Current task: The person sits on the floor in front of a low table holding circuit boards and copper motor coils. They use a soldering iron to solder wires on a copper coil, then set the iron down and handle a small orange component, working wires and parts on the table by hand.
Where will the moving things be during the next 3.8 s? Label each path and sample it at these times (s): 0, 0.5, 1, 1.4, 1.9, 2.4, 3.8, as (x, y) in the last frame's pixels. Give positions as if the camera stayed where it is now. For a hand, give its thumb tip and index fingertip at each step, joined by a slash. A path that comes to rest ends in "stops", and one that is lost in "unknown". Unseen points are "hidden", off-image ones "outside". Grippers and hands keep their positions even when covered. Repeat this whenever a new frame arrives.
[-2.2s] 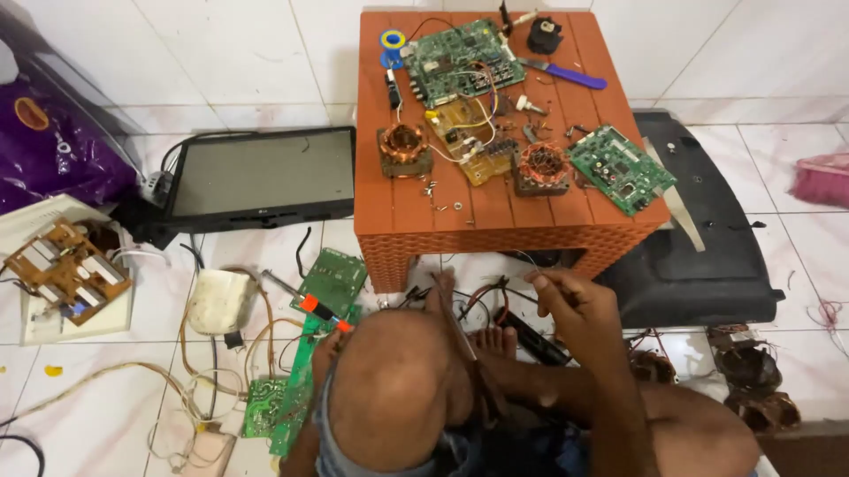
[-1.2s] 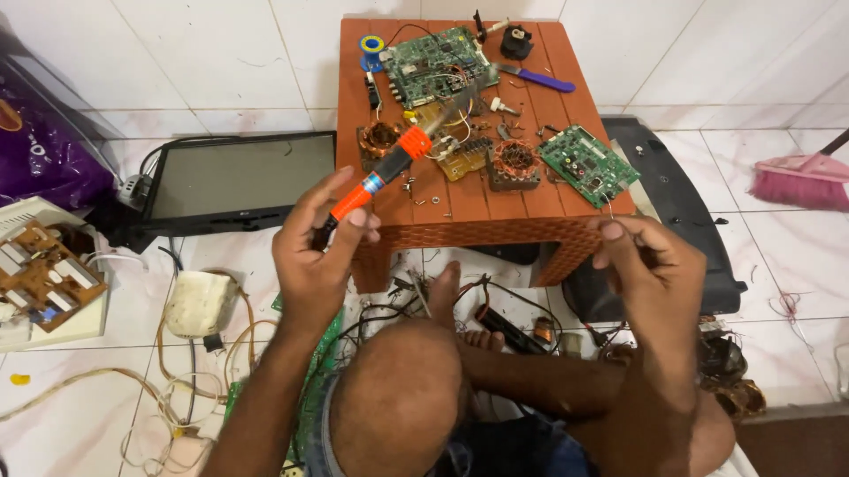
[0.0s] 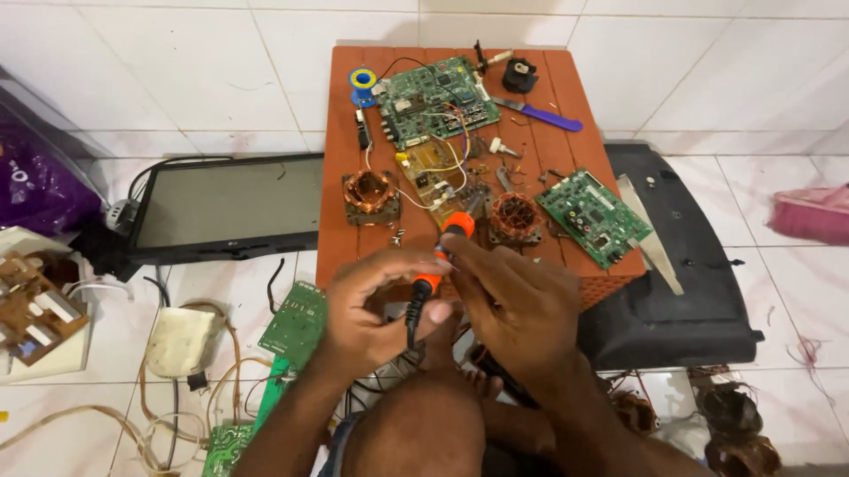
orange and black soldering iron: (459, 225) (478, 207) (434, 212) (414, 225) (406, 223) (409, 223) (413, 221)
thin piece of solder wire: hidden hidden (630, 246) (527, 233) (510, 229) stops
left hand: (443, 311)/(437, 270) (449, 271)/(439, 228) (380, 234)/(388, 213) (357, 235)/(368, 222) (347, 223)/(365, 217) (350, 221)/(367, 216) (358, 230)/(363, 225)
right hand: (458, 265)/(451, 240) (453, 253)/(460, 217) (633, 273)/(641, 246) (542, 248)/(540, 230) (527, 240)/(522, 229) stops

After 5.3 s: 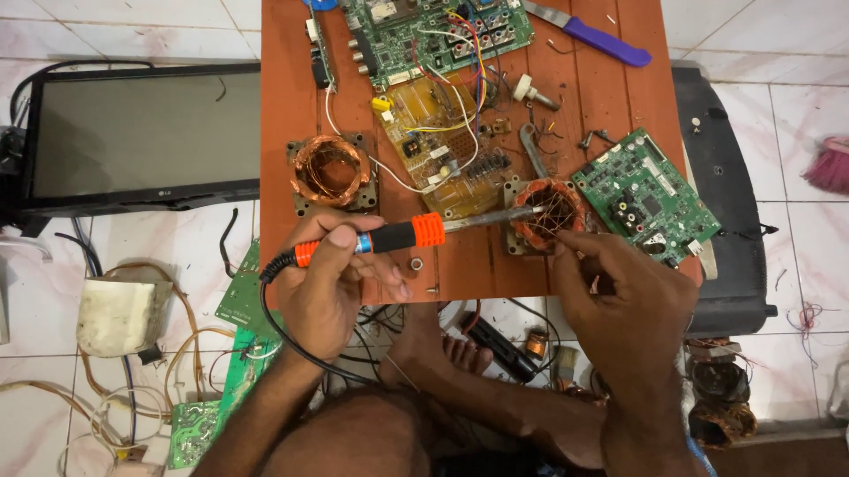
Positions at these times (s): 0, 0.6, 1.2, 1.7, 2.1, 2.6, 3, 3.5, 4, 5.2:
orange and black soldering iron: (427, 229) (430, 228) (431, 232) (420, 229) (426, 222) (422, 230) (390, 226) (450, 258) (454, 261) (446, 278)
left hand: (344, 233)/(371, 228) (346, 232)/(374, 227) (355, 242)/(378, 233) (345, 266)/(366, 225) (361, 329)/(361, 299) (249, 350)/(391, 315) (378, 299)/(353, 287) (428, 311)/(417, 304) (430, 316)/(422, 308) (413, 330)/(409, 324)
right hand: (566, 248)/(565, 233) (566, 247)/(568, 233) (568, 248)/(569, 231) (570, 248)/(571, 233) (577, 247)/(580, 230) (585, 247)/(576, 242) (588, 242)/(576, 237) (575, 237)/(563, 237) (575, 237)/(563, 229) (568, 243)/(567, 226)

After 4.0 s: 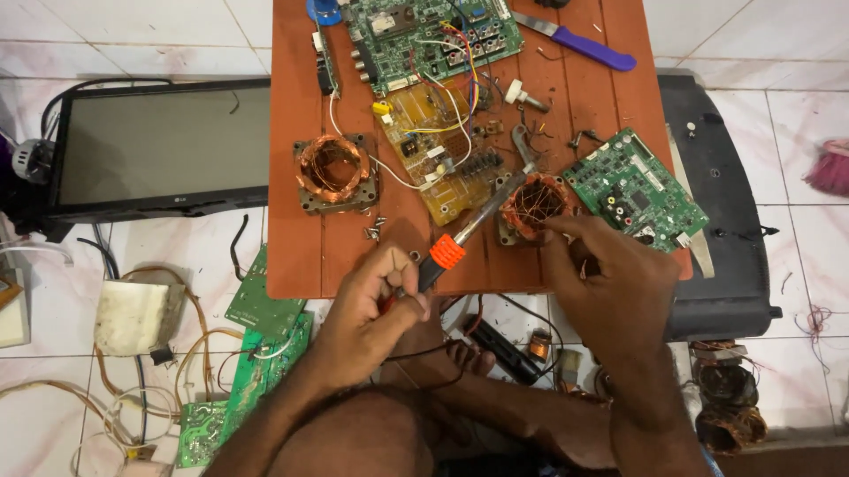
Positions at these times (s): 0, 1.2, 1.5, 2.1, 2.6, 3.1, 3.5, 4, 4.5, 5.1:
orange and black soldering iron: (447, 252) (440, 268) stops
left hand: (425, 303)/(417, 295) (409, 318)/(406, 312) stops

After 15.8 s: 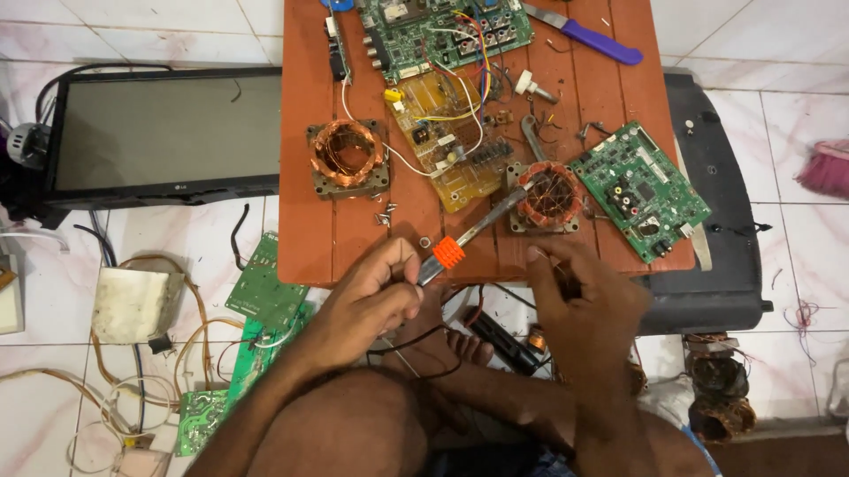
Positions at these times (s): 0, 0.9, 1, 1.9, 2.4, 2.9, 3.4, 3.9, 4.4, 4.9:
orange and black soldering iron: (448, 252) (434, 252) (430, 251) (345, 240) (126, 260) (174, 322) (221, 306) (231, 303) (236, 310) (245, 305)
thin piece of solder wire: (531, 238) (548, 234) (550, 231) (542, 266) (472, 291) (474, 260) (499, 266) hidden hidden hidden
left hand: (413, 299)/(415, 285) (402, 294)/(397, 280) (398, 291)/(394, 278) (320, 296)/(303, 280) (154, 322)/(121, 314) (193, 348)/(172, 344) (235, 323)/(219, 326) (252, 318)/(229, 320) (255, 321)/(235, 322) (260, 318)/(246, 321)
right hand: (537, 249)/(535, 245) (560, 252)/(545, 243) (563, 246)/(546, 243) (562, 285)/(543, 277) (487, 300)/(480, 297) (482, 269)/(476, 270) (499, 276)/(497, 282) (509, 282)/(500, 284) (499, 291)/(489, 289) (493, 285)/(489, 282)

